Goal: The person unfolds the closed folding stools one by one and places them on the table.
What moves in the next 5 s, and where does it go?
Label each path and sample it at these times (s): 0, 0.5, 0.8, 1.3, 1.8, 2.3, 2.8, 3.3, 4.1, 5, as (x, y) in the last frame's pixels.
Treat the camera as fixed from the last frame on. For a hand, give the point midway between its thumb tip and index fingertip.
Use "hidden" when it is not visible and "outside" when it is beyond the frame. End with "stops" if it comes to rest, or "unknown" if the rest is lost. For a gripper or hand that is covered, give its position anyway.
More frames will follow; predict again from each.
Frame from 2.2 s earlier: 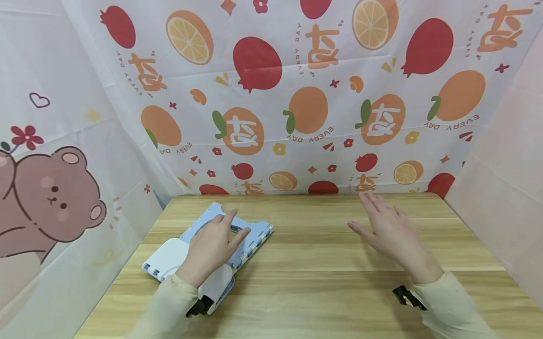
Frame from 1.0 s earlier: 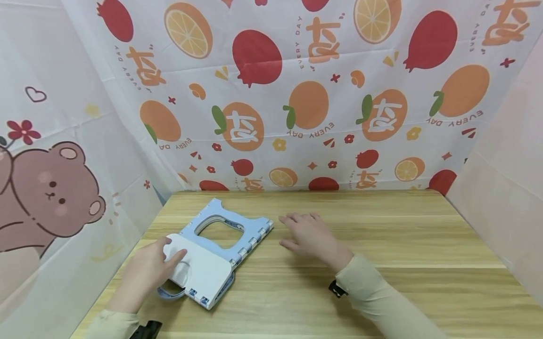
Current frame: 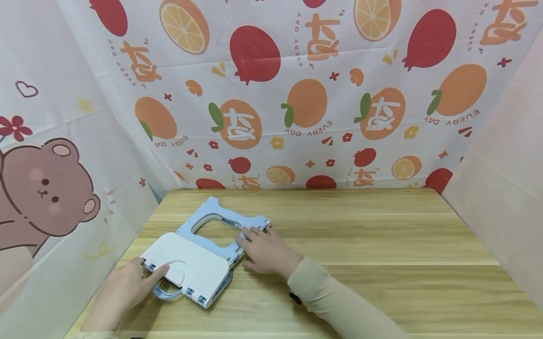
blue and white folding stool: (206, 250) (207, 250) (211, 249) (228, 244) (247, 242) (267, 243) (284, 245) (293, 247) (302, 248) (300, 247)
left hand: (139, 270) (144, 271) (151, 265) (169, 254) (191, 249) (213, 243) (229, 240) (241, 239) (256, 236) (247, 244)
right hand: (224, 252) (224, 251) (227, 251) (241, 250) (261, 251) (282, 254) (299, 263) (307, 272) (317, 284) (315, 279)

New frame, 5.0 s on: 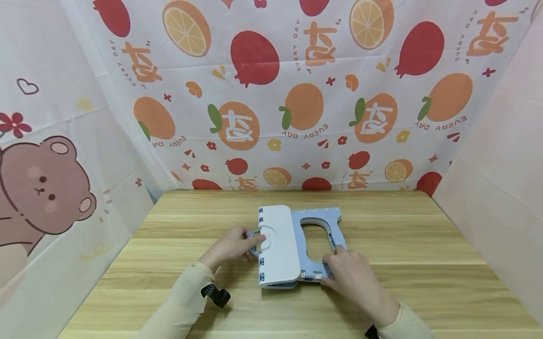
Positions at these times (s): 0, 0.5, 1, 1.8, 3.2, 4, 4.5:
blue and white folding stool: (297, 246) (292, 239) (287, 231) (288, 228) (296, 218) stops
left hand: (245, 243) (240, 229) (237, 214) (245, 199) (271, 216) (282, 245) (284, 245)
right hand: (311, 278) (301, 273) (292, 270) (288, 263) (282, 255) (279, 258) (280, 262)

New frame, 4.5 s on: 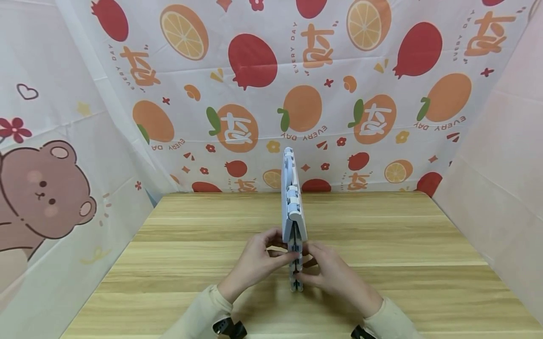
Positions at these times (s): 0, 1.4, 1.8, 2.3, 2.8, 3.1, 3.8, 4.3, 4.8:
blue and white folding stool: (294, 220) (298, 221) (299, 221) (299, 222) (300, 223) (301, 224) stops
left hand: (283, 247) (277, 249) (274, 250) (269, 251) (265, 252) (264, 252) (262, 252) (263, 251) (244, 219)
right hand: (279, 265) (289, 264) (296, 265) (302, 265) (308, 265) (310, 265) (314, 265) (314, 266) (325, 236)

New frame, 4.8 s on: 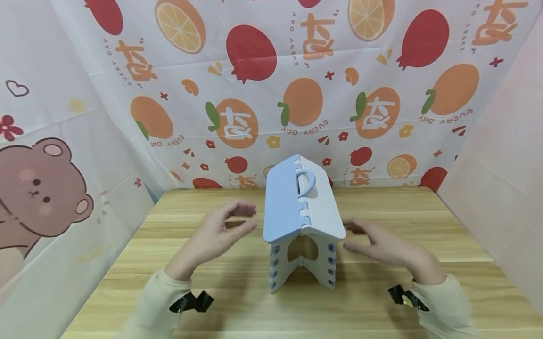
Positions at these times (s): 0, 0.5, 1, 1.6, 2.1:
left hand: (243, 217) (267, 184) (276, 192) stops
right hand: (326, 234) (318, 189) (305, 194) stops

